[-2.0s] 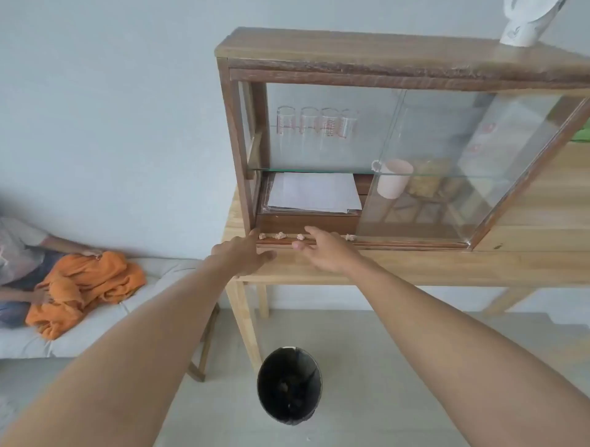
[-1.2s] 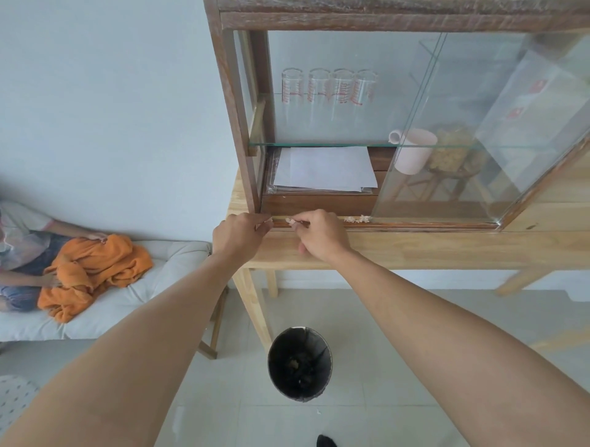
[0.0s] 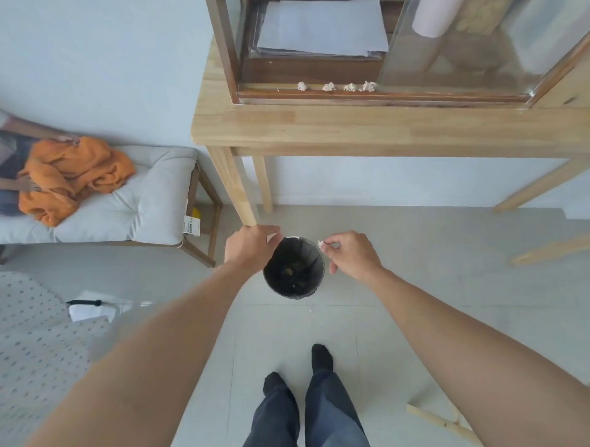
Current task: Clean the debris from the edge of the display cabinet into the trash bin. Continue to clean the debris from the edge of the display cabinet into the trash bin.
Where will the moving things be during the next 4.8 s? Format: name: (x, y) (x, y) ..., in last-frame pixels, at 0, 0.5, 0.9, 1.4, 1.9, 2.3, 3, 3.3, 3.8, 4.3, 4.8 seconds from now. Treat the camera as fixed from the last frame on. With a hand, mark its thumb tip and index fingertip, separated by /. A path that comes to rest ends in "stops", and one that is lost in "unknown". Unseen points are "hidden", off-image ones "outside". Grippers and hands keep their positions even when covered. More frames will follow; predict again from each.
small white debris piece: (321, 243) (310, 265) (305, 269) hidden hidden hidden hidden hidden hidden hidden hidden
small white debris piece: (329, 87) (329, 87) (329, 87) (329, 87) (329, 87) (329, 87) (328, 84) (328, 90) (308, 167) (312, 237) (312, 247)
left hand: (280, 230)/(281, 231) (285, 261)/(286, 266) (291, 274)/(286, 267) (280, 261)/(274, 253) (277, 172)/(266, 153) (289, 103)/(278, 86) (302, 78)/(300, 80) (296, 87)/(296, 90) (281, 162)/(280, 164) (274, 226)/(275, 228) (290, 245)/(287, 245)
right hand: (323, 244)/(321, 246) (312, 267)/(313, 274) (310, 270)/(314, 277) (322, 253)/(327, 255) (335, 173)/(336, 169) (346, 103)/(344, 98) (333, 78)/(331, 87) (334, 89)/(333, 99) (311, 164)/(311, 170) (319, 235)/(316, 240) (315, 246)/(312, 249)

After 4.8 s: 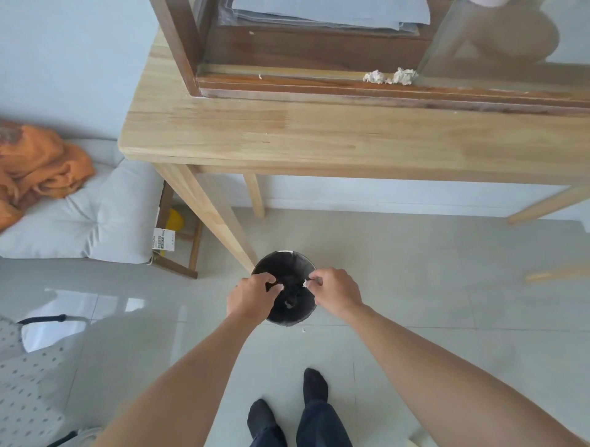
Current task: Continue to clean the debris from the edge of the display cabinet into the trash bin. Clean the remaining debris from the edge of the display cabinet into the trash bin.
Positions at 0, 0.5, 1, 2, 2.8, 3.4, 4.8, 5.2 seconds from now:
small white debris piece: (374, 77) (374, 77) (374, 77) (376, 76) (283, 184) (261, 272) hidden hidden
small white debris piece: (403, 76) (403, 76) (403, 76) (395, 81) (362, 208) (313, 283) hidden hidden
sliding glass cabinet door: (516, 37) (516, 37) (516, 37) (516, 37) (516, 37) (516, 37) (516, 37) outside
left hand: (279, 281)/(276, 278) (270, 280)/(265, 272) (278, 233)/(273, 213) (376, 71)/(380, 70) (273, 181)/(276, 186) (256, 270)/(258, 271) (185, 69)/(180, 43) outside
right hand: (310, 281)/(307, 284) (322, 277)/(321, 274) (340, 224)/(338, 231) (414, 72)/(398, 72) (375, 211)/(360, 210) (320, 281)/(312, 282) (481, 99)/(457, 105) outside

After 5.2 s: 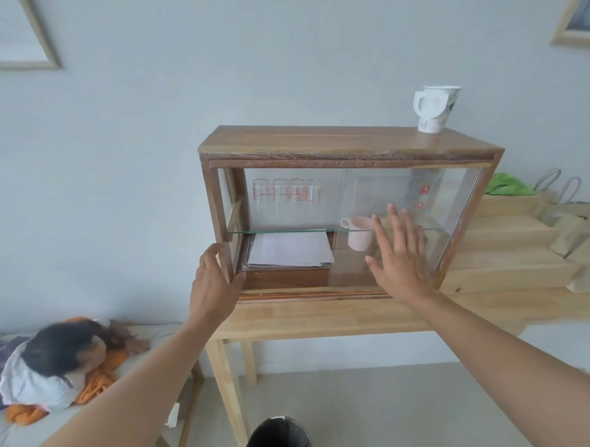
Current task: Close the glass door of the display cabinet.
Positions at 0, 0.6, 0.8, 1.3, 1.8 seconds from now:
sliding glass cabinet door: (398, 230) (383, 229) (351, 231) (293, 232) (287, 232)
left hand: (242, 273)/(220, 247) (254, 275)/(214, 235) (253, 276)/(214, 235) (250, 279)/(214, 235) (235, 284)/(215, 235)
right hand: (371, 260)/(379, 218) (358, 255)/(360, 205) (332, 256)/(332, 206) (286, 256)/(280, 205) (275, 252)/(263, 206)

